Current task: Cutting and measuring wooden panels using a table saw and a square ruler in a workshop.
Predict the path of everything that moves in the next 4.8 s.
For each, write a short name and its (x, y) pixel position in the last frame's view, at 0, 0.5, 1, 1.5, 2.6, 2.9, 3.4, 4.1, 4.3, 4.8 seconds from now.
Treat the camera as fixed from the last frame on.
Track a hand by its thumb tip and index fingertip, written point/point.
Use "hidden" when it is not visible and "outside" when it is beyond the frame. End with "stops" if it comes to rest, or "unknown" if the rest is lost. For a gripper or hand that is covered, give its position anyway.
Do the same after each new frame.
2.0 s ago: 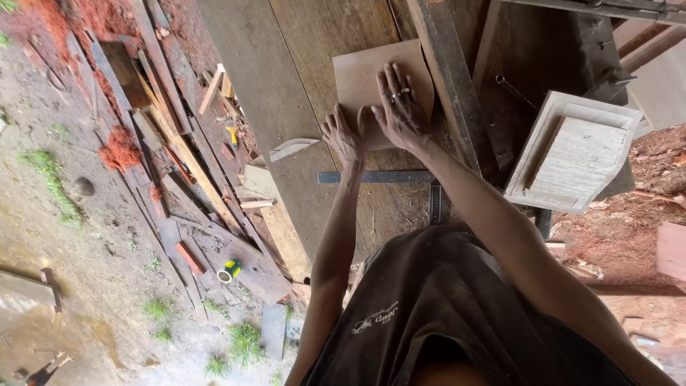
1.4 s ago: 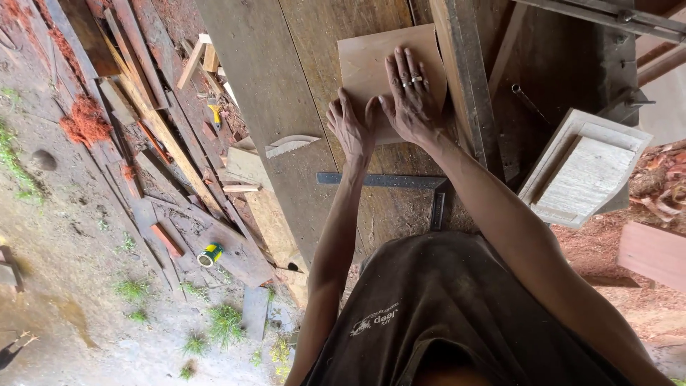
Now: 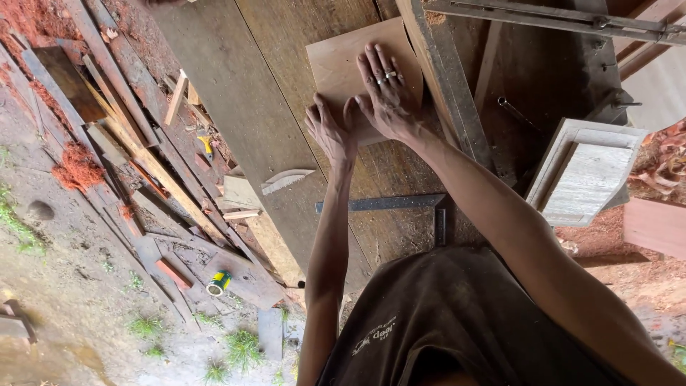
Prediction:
arched wooden raised panel: (364, 80) (356, 64) (349, 48) (343, 36) outside (297, 31) (374, 151) (387, 124) (385, 124) (374, 101)
left hand: (350, 102)/(316, 93) (343, 85)/(307, 76) (335, 68)/(299, 60) (330, 55)/(293, 46) (278, 9)/(273, 3) (252, 55)/(254, 57) (342, 169)/(331, 170) (383, 154)/(331, 139) (387, 153)/(341, 140) (376, 133)/(321, 116)
right hand: (354, 95)/(361, 55) (345, 78)/(351, 37) (338, 60)/(345, 17) (332, 46)/(338, 2) outside (280, 45)/(274, 5) (364, 177)/(358, 151) (377, 147)/(379, 115) (377, 145)/(379, 110) (369, 122)/(368, 87)

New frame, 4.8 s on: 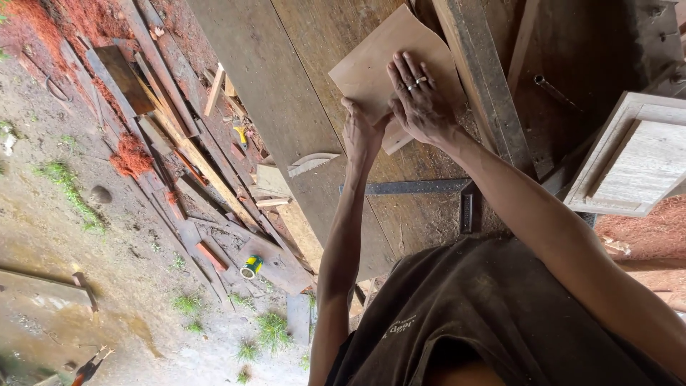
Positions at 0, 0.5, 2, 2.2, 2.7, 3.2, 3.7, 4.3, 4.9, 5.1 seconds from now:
arched wooden raised panel: (396, 78) (388, 61) (370, 18) outside (309, 58) (414, 191) (474, 208) (614, 177) (631, 159) (644, 141)
left hand: (397, 111)/(343, 96) (390, 92)/(334, 77) (368, 29)/(328, 23) outside (301, 122)/(306, 121) (406, 279)/(421, 286) (445, 288)/(449, 273) (682, 188)/(672, 172) (655, 199)/(658, 173) (663, 229)/outside
right hand: (389, 99)/(389, 63) (379, 76)/(380, 41) (354, 8)/outside outside (374, 193)/(365, 184) (459, 241)/(466, 229) (569, 271)/(563, 278) outside outside outside

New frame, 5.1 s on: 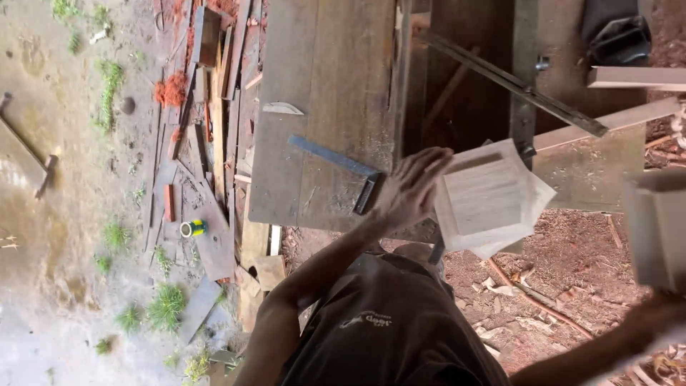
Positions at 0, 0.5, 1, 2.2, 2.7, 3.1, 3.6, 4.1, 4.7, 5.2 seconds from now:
arched wooden raised panel: (659, 231) (374, 185) (328, 109) (365, 89) (367, 73) (367, 66) (368, 57) (368, 48) (371, 39) (374, 29)
left hand: (443, 179)/(450, 158) (332, 175)/(324, 155) (305, 96)/(306, 95) (355, 85)/(334, 71) (357, 72)/(336, 59) (357, 65)/(337, 52) (358, 57)/(339, 45) (360, 48)/(339, 35) (363, 34)/(342, 22) (364, 21)/(343, 10)
right hand: (683, 278)/outside (418, 204)/(424, 204) (329, 120)/(335, 107) (361, 89)/(373, 64) (360, 68)/(375, 48) (360, 61)/(377, 41) (362, 52)/(377, 32) (363, 42)/(378, 22) (367, 33)/(381, 15) (367, 21)/(381, 8)

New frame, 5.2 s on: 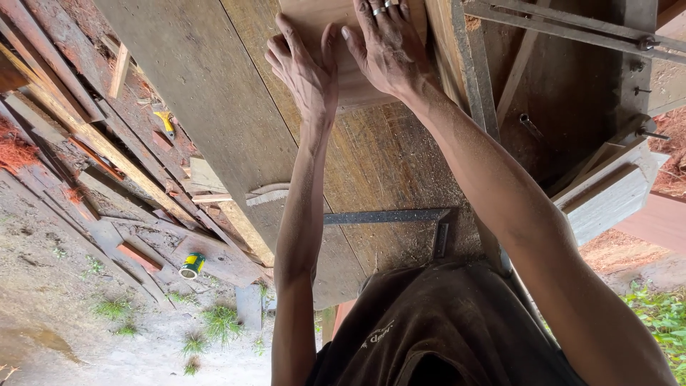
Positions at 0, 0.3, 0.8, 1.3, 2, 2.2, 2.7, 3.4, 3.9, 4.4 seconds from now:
arched wooden raised panel: (356, 34) (355, 15) (291, 67) (398, 185) (395, 152) (396, 140) (388, 122) (370, 90) (361, 74) (333, 29)
left hand: (334, 29)/(276, 15) outside (223, 82)/(216, 61) (341, 203)/(345, 187) (398, 192)/(341, 173) (399, 182)/(334, 155) (391, 165)/(326, 137) (380, 129)/(312, 101) (371, 111)/(301, 83) (352, 60)/(283, 29)

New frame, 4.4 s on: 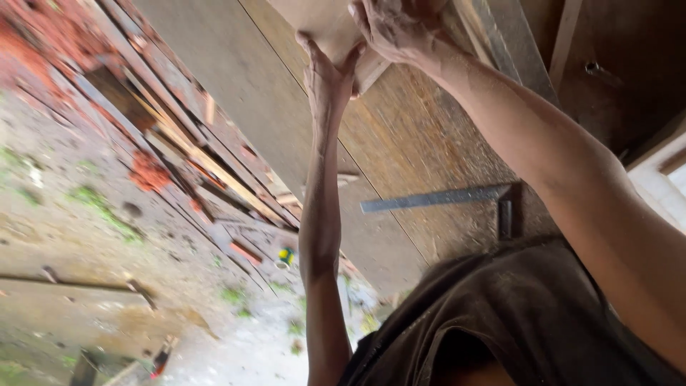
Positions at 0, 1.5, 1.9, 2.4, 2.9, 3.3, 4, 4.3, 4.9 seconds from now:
arched wooden raised panel: (348, 19) (521, 321) outside outside outside outside outside outside outside
dark metal square ruler: (452, 196) (452, 196) (442, 216) (572, 268) (560, 363) outside outside outside outside
left hand: (364, 43)/(304, 32) (454, 357)/(460, 364) (452, 379)/(441, 385) outside outside/(443, 385) outside/(448, 385) outside (473, 373)/(441, 360) (476, 377)/(441, 373)
right hand: (365, 31)/outside (554, 305)/(570, 279) (485, 221)/(480, 205) (631, 264)/(621, 238) (626, 319)/(589, 289) (615, 355)/(589, 323) (612, 360)/(593, 340) (604, 314)/(590, 281) (590, 315)/(581, 263)

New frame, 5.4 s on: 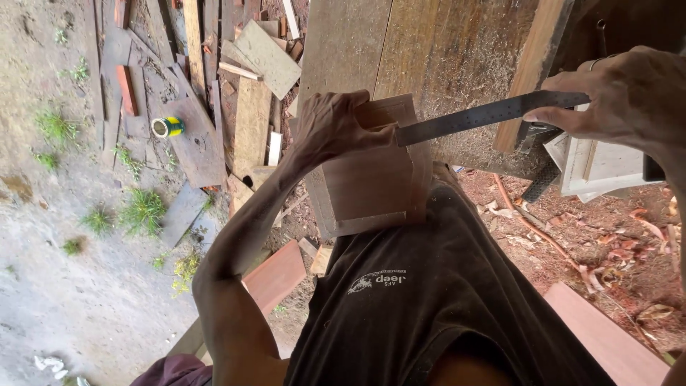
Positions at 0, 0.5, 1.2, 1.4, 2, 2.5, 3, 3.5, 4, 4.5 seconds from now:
arched wooden raised panel: (368, 167) (369, 159) (359, 91) (376, 80) (447, 118) (448, 116) (418, 102) (418, 87) (445, 51) (434, 79)
dark metal square ruler: (506, 109) (587, 51) (503, 37) outside outside outside outside outside hidden hidden
left hand: (392, 133)/(357, 127) (393, 122)/(353, 114) (335, 45)/(308, 57) (352, 33)/(331, 47) (417, 71)/(399, 90) (422, 73)/(400, 94) (393, 56)/(369, 77) (404, 33)/(377, 50) (438, 15)/(407, 32) (406, 35)/(386, 52)
right hand: (535, 119)/(545, 80) (582, 78)/(593, 80) (437, 87)/(445, 62) (461, 106)/(465, 86) (490, 149)/(500, 131) (494, 142)/(499, 130) (461, 142)/(465, 127) (452, 130)/(458, 107) (478, 122)/(490, 99) (470, 112)/(476, 103)

